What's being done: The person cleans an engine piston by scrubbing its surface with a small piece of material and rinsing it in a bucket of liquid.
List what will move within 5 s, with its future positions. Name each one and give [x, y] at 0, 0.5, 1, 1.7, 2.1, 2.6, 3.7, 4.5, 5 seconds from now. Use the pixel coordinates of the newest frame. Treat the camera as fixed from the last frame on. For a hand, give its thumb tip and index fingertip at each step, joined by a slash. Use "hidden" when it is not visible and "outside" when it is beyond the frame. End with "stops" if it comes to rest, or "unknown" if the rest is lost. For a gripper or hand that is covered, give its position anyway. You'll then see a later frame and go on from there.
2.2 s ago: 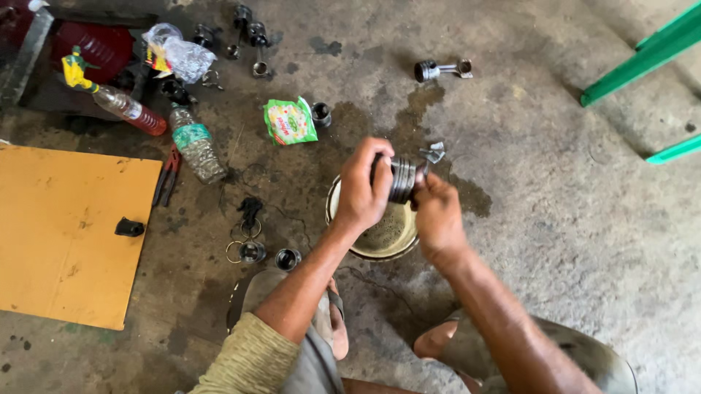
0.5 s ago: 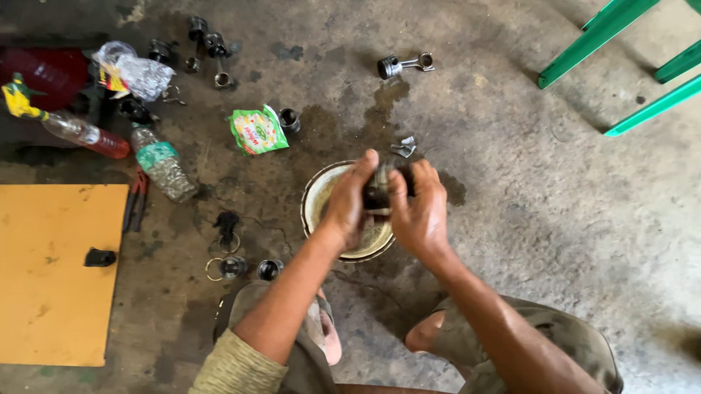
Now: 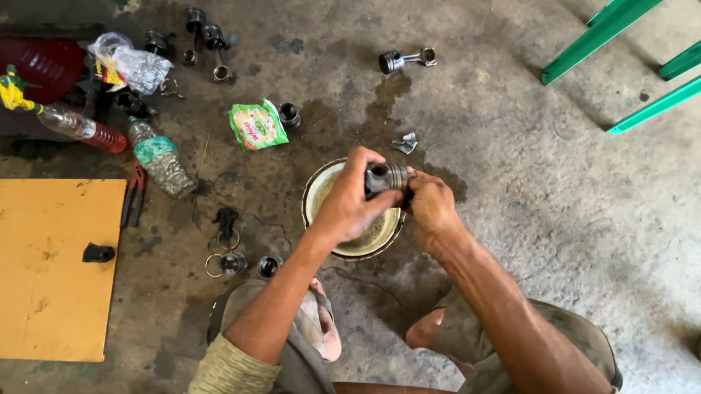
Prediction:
grey metal engine piston: [384, 180] [381, 190] [389, 191] [374, 191] [394, 187] [374, 189] [385, 181] [339, 151] [350, 155]
small worn sandpaper scrap: [409, 193] [409, 196] [410, 200] [398, 216] [419, 199] [401, 203] [411, 195] [406, 162] hidden
left hand: [399, 197]/[379, 163] [360, 152]/[378, 160] [405, 210]/[390, 175] [380, 178]/[372, 169] [382, 209]/[395, 170] [382, 187]/[368, 174] [379, 202]/[373, 163] [322, 153]/[323, 134] [350, 163]/[332, 134]
right hand: [412, 179]/[395, 171] [404, 169]/[385, 180] [409, 188]/[395, 175] [399, 186]/[385, 194] [423, 173]/[408, 177] [402, 181]/[385, 187] [409, 174]/[390, 179] [423, 155]/[406, 153] [353, 253]/[357, 247]

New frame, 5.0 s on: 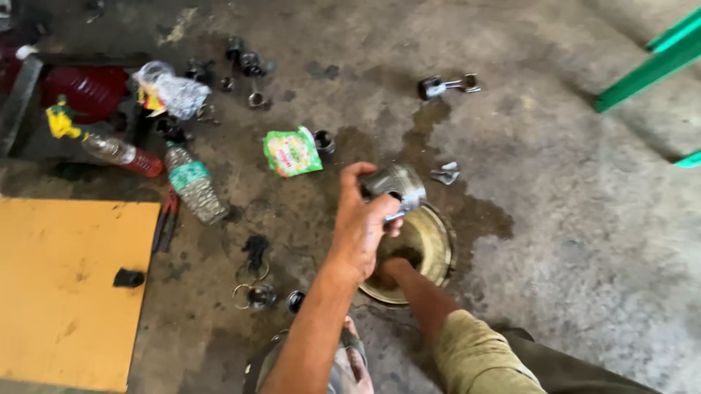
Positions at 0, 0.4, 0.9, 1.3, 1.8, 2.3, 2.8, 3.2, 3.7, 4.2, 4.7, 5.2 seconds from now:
grey metal engine piston: [393, 192] [401, 192] [404, 189] [430, 201] [456, 210] [485, 219] [519, 230] [423, 189] [435, 203] [395, 199] [419, 207] [416, 206]
dark sandpaper sheet with beige backing: hidden hidden hidden hidden hidden hidden [336, 305] [358, 281] [392, 243] [439, 190] [466, 199] [466, 186]
left hand: [395, 202]/[374, 168] [407, 201]/[402, 169] [413, 197]/[396, 166] [447, 208]/[421, 188] [546, 263]/[508, 219] [545, 269]/[509, 217] [534, 246]/[515, 206] [425, 199]/[409, 167] [431, 206]/[425, 178] [391, 198]/[395, 175] [409, 205]/[430, 182] [415, 211]/[421, 156]
right hand: [381, 272]/[385, 265] [387, 251]/[388, 232] [447, 226]/[448, 221] [390, 254]/[394, 248] [330, 319]/[328, 318] [338, 317]/[322, 308] [332, 313]/[335, 298] [417, 229]/[429, 221] [396, 244]/[394, 233] [442, 199]/[435, 162] [452, 211]/[452, 187] [463, 221]/[441, 189]

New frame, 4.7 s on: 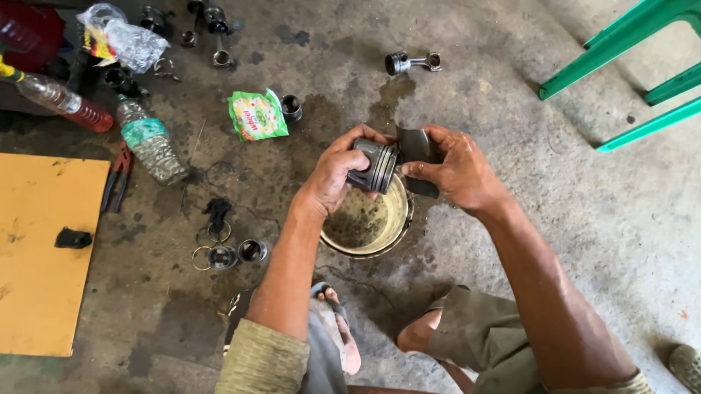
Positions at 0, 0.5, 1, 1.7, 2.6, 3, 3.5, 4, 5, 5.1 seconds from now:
grey metal engine piston: [372, 165] [370, 164] [381, 180] [376, 182] [381, 166] [389, 180] [419, 252] [389, 196] [396, 197] [396, 199]
dark sandpaper sheet with beige backing: [416, 160] [416, 149] [425, 167] [405, 178] [406, 158] [447, 163] [460, 175] [415, 168] [421, 176] [419, 180]
left hand: [364, 161]/[385, 141] [369, 169]/[377, 115] [387, 172]/[387, 159] [386, 167]/[381, 159] [404, 167]/[402, 159] [391, 166]/[395, 165] [430, 248]/[434, 243] [389, 177]/[396, 165] [404, 187]/[407, 182] [405, 190]/[409, 183]
right hand: [403, 169]/[404, 148] [411, 182]/[393, 150] [423, 162]/[422, 156] [415, 171]/[416, 168] [413, 162]/[407, 165] [462, 136]/[457, 138] [474, 150]/[474, 141] [428, 156]/[433, 156] [423, 156]/[416, 174] [418, 162]/[418, 177]

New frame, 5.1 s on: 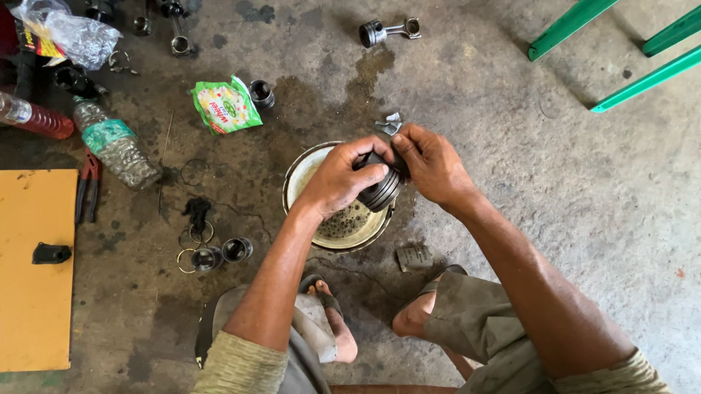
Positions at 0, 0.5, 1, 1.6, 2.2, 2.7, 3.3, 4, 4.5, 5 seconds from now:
grey metal engine piston: [376, 182] [356, 155] [360, 162] [355, 151] [371, 162] [351, 153] [357, 151] [357, 151] [363, 158] [366, 158]
small worn sandpaper scrap: hidden hidden hidden hidden hidden hidden [399, 178] [412, 148] [390, 142] [390, 146]
dark sandpaper sheet with beige backing: [399, 159] [399, 152] [377, 171] [394, 149] [389, 142] [369, 134] [373, 131] [375, 128] [379, 127] [387, 132]
left hand: [384, 172]/[388, 163] [352, 129]/[352, 134] [364, 139]/[359, 151] [357, 128]/[352, 131] [377, 140]/[378, 136] [358, 131]/[357, 133] [364, 128]/[363, 129] [364, 127]/[361, 128] [370, 130]/[371, 131] [378, 136]/[375, 136]
right hand: [397, 140]/[399, 156] [387, 146]/[391, 126] [381, 133]/[378, 147] [393, 136]/[397, 129] [388, 128]/[393, 125] [403, 153]/[407, 157] [400, 186]/[406, 185] [424, 157]/[423, 167] [402, 149]/[400, 156] [397, 152]/[402, 151]

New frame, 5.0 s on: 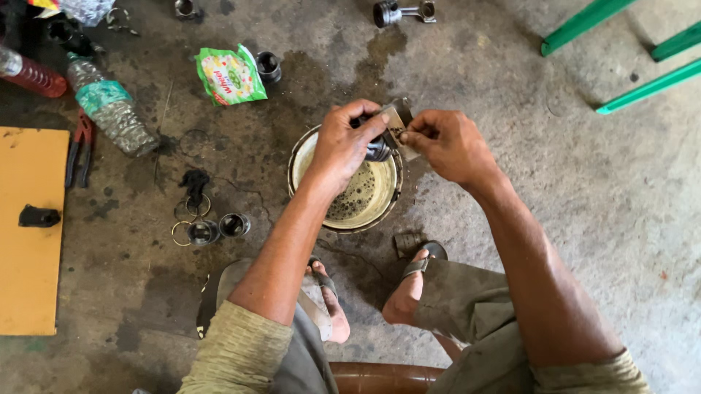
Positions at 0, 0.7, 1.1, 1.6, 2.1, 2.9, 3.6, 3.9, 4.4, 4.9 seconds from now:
grey metal engine piston: [373, 141] [374, 152] [375, 144] [354, 138] [378, 146] [381, 148] [386, 153] [377, 148] stops
small worn sandpaper scrap: [399, 131] [392, 143] [389, 150] [428, 116] [406, 116] [405, 127] [400, 120] [395, 113] [395, 116] hidden
dark sandpaper sheet with beige backing: [398, 116] [396, 127] [388, 123] [366, 113] [396, 124] [400, 131] [406, 128] [393, 123] [397, 131] [389, 125]
left hand: [388, 120]/[384, 119] [388, 127]/[388, 128] [382, 121]/[385, 123] [362, 110]/[366, 113] [387, 118]/[390, 120] [392, 123]/[389, 122] [397, 127]/[396, 129] [385, 117]/[386, 127] [391, 122]/[391, 127] [382, 116]/[386, 129]
right hand: [406, 138]/[411, 138] [430, 118]/[418, 130] [390, 153]/[391, 143] [440, 118]/[438, 105] [420, 119]/[419, 115] [407, 120]/[410, 124] [405, 120]/[407, 105] [398, 129]/[394, 112] [401, 125]/[396, 124] [401, 119]/[394, 109]

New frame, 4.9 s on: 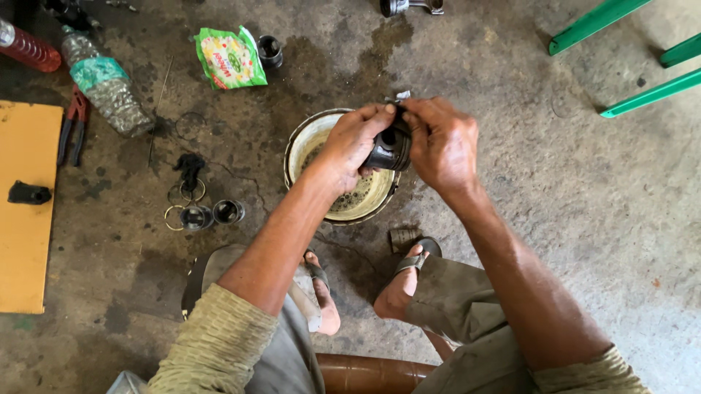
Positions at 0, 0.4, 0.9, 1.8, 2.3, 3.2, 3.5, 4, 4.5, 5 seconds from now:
grey metal engine piston: [387, 147] [381, 143] [382, 151] [392, 154] [401, 164] [470, 278] [479, 284] [466, 271] [478, 276] [485, 279]
dark sandpaper sheet with beige backing: [400, 118] [397, 109] [394, 120] [413, 140] [425, 149] [492, 324] [504, 311] [495, 316] [499, 306] [501, 302]
left hand: [393, 108]/[396, 122] [381, 98]/[391, 109] [379, 97]/[390, 115] [405, 132]/[403, 127] [417, 140]/[413, 136] [467, 263]/[464, 248] [478, 271]/[469, 252] [459, 245]/[456, 241] [482, 269]/[463, 248] [498, 302]/[485, 246]
right hand: [412, 112]/[406, 102] [408, 128]/[389, 104] [390, 138]/[390, 108] [429, 147]/[422, 134] [436, 167]/[441, 165] [489, 319]/[509, 305] [504, 307]/[517, 288] [495, 318]/[508, 309] [502, 312]/[518, 299] [496, 306]/[517, 294]

